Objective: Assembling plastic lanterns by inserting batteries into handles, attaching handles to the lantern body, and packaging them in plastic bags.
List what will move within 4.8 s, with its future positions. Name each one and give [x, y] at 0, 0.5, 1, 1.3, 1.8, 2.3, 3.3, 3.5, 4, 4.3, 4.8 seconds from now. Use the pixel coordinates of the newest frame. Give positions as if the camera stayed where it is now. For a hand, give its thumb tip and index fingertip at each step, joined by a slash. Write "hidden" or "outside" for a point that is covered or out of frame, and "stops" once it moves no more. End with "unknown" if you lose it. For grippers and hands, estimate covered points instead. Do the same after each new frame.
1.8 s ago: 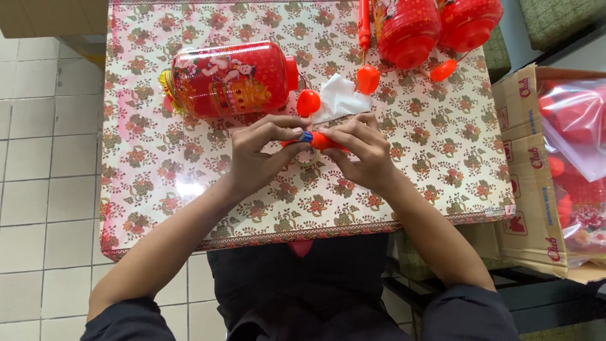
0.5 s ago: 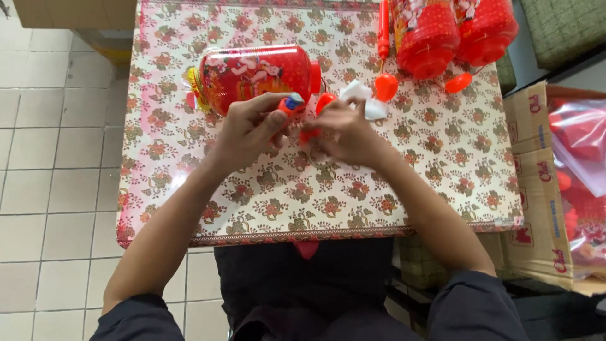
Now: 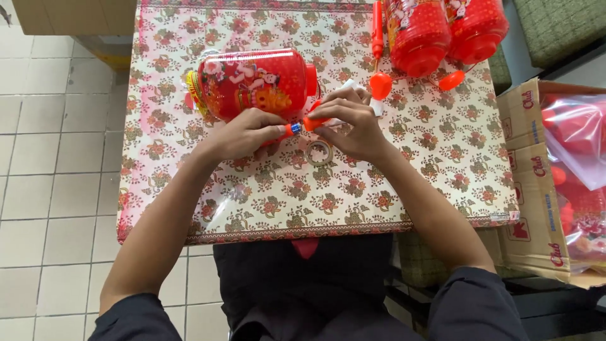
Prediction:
red plastic lantern with yellow trim: [253, 85] [253, 85] [253, 85] [253, 85] [253, 85] [253, 85] [253, 85] [253, 85] [257, 83] [259, 93] [262, 104]
red tube lantern handle: [275, 135] [279, 142] [282, 138] [285, 136] [279, 144] [280, 146] [293, 138] [291, 133] [291, 123] [302, 120] [300, 121]
red handle cap with wire: [313, 123] [308, 132] [310, 133] [311, 130] [308, 135] [306, 137] [324, 130] [325, 127] [330, 121] stops
left hand: [284, 130]/[292, 137] [293, 132]/[291, 151] [296, 140]/[304, 142] [300, 138]/[308, 133] [297, 138]/[300, 143] [293, 136]/[292, 157] [293, 139]/[307, 129] [293, 123]/[281, 157] [296, 130]/[295, 114] [300, 126]/[302, 113] [298, 123]/[296, 115]
right hand: [313, 127]/[310, 116] [311, 135]/[308, 126] [310, 136]/[308, 127] [310, 133]/[310, 124] [308, 139]/[306, 129] [309, 141]/[306, 134] [318, 136]/[319, 125] [319, 133]/[322, 120] [328, 123]/[327, 112] [332, 114]/[328, 109] [329, 126]/[330, 113]

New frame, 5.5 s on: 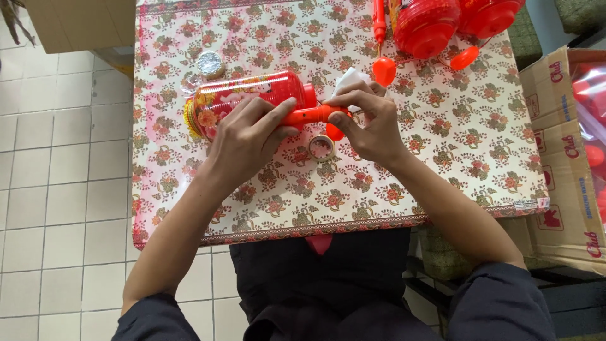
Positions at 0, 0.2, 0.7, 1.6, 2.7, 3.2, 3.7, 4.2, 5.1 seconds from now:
red tube lantern handle: [292, 117] [294, 113] [280, 112] [281, 123] [291, 120] [287, 122] [290, 126] [288, 118] [288, 109]
left hand: [292, 126]/[291, 102] [289, 118]/[295, 100] [247, 111]/[268, 74] [270, 106]/[268, 121] [285, 125]/[284, 122] [280, 121]/[265, 67] [293, 132]/[300, 100] [296, 124]/[295, 110] [290, 123]/[275, 92]
right hand: [328, 115]/[331, 103] [329, 112]/[330, 102] [325, 116]/[328, 102] [334, 128]/[324, 128] [330, 117]/[332, 114] [329, 118]/[332, 110] [327, 115]/[324, 112] [328, 110]/[324, 108] [337, 98]/[331, 102]

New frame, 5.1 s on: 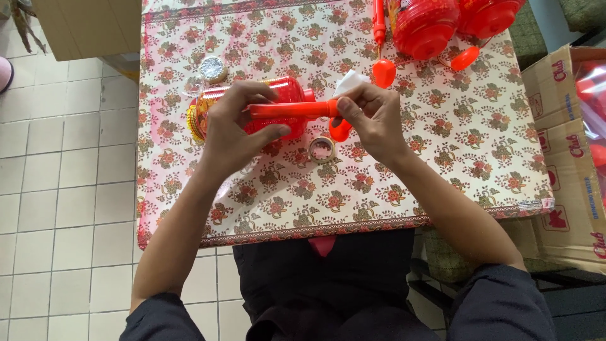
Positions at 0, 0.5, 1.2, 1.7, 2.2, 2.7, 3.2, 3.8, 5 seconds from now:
red tube lantern handle: [288, 111] [288, 110] [287, 115] [293, 118] [303, 134] [280, 107] [254, 95] [231, 97] [234, 85]
red handle cap with wire: [336, 108] [336, 107] [335, 111] [331, 112] [324, 120] [302, 90] [270, 69] [247, 58] [244, 52]
left hand: [290, 125]/[274, 94] [280, 116]/[274, 102] [277, 119]/[281, 109] [284, 124]/[286, 111] [304, 140]/[314, 116] [275, 120]/[288, 99] [245, 106]/[256, 83] [221, 88]/[243, 73] [227, 88]/[241, 69]
right hand: [335, 100]/[330, 103] [339, 100]/[333, 101] [331, 115]/[333, 101] [333, 105]/[327, 102] [322, 112]/[316, 109] [372, 81]/[340, 74] [362, 81]/[333, 80] [348, 85]/[328, 88] [342, 87]/[329, 92]

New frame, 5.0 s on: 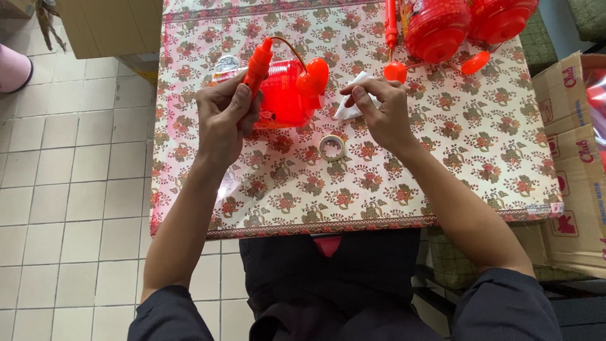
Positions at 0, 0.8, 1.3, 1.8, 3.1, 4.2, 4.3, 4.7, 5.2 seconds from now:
red plastic lantern with yellow trim: [268, 96] [264, 104] [267, 100] [273, 81] [275, 69] stops
red tube lantern handle: [253, 81] [269, 91] [282, 124] [298, 119] [288, 121] stops
red handle cap with wire: [264, 50] [284, 68] [309, 116] [318, 115] [317, 116] [319, 113] [316, 114] [317, 115] [314, 119]
left hand: [247, 84]/[260, 66] [267, 88]/[277, 114] [297, 130]/[293, 111] [309, 129]/[303, 110] [297, 121]/[296, 120] [302, 117]/[303, 115] [297, 112]/[302, 114] [302, 121]/[303, 113] [304, 126]/[302, 118]
right hand: [355, 87]/[343, 91] [361, 75]/[349, 78] [308, 113]/[308, 108] [315, 113]/[312, 114] [311, 125]/[312, 107] [315, 118]/[317, 103] [310, 122]/[311, 105] [314, 120]/[317, 106] [312, 120]/[314, 112]

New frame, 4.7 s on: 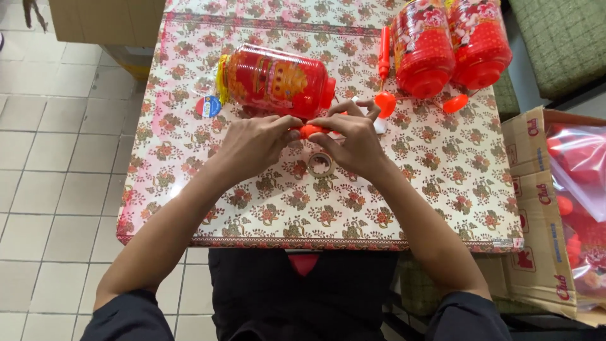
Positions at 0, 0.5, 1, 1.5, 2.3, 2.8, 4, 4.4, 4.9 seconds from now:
red tube lantern handle: [287, 134] [283, 136] [285, 135] [280, 130] [284, 129] [265, 105] [300, 107] [302, 104] [262, 96]
red handle cap with wire: [311, 132] [307, 135] [312, 134] [319, 128] [308, 145] [306, 139] stops
blue and white battery: hidden hidden hidden [302, 130] [306, 129] [334, 121] [323, 166] stops
blue and white battery: hidden hidden hidden hidden hidden hidden hidden [323, 109] [324, 154]
left hand: [298, 135]/[299, 128] [299, 140]/[297, 133] [300, 134]/[302, 129] [298, 130]/[300, 123] [303, 139]/[302, 120] [281, 110]/[276, 96] [303, 112]/[303, 113] [308, 109]/[308, 100] [261, 91]/[262, 81]
right hand: [309, 136]/[313, 123] [307, 136]/[310, 128] [305, 142]/[307, 123] [311, 134]/[313, 118] [308, 144]/[310, 121] [345, 122]/[348, 113] [321, 124]/[310, 112] [331, 118]/[323, 106] [334, 158]/[330, 154]

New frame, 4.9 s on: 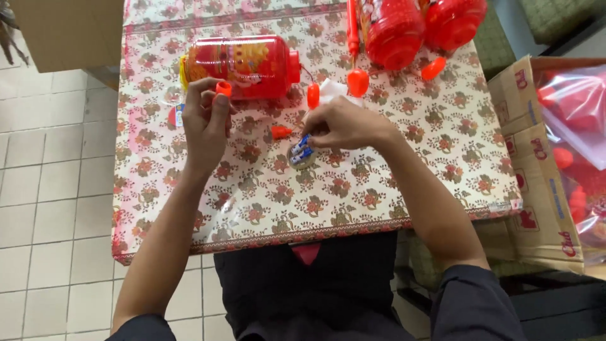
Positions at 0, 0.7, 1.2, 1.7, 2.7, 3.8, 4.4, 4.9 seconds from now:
red tube lantern handle: [223, 99] [216, 106] [257, 120] [250, 125] [254, 132] [257, 128] [261, 128] [259, 122]
red handle cap with wire: [281, 132] [281, 132] [279, 130] [280, 122] [284, 123] [282, 121] [283, 122] [289, 111]
left hand: [220, 94]/[221, 84] [204, 91]/[227, 82] [266, 125]/[273, 115] [263, 129]/[265, 116] [267, 134]/[271, 122] [266, 133]/[268, 117] [268, 130]/[274, 115] [273, 125]/[274, 110]
right hand: [310, 148]/[307, 144] [306, 148]/[299, 146] [281, 138]/[282, 127] [282, 129]/[283, 120] [289, 127]/[286, 119] [280, 122]/[281, 114] [281, 126]/[280, 117] [276, 121]/[278, 106]

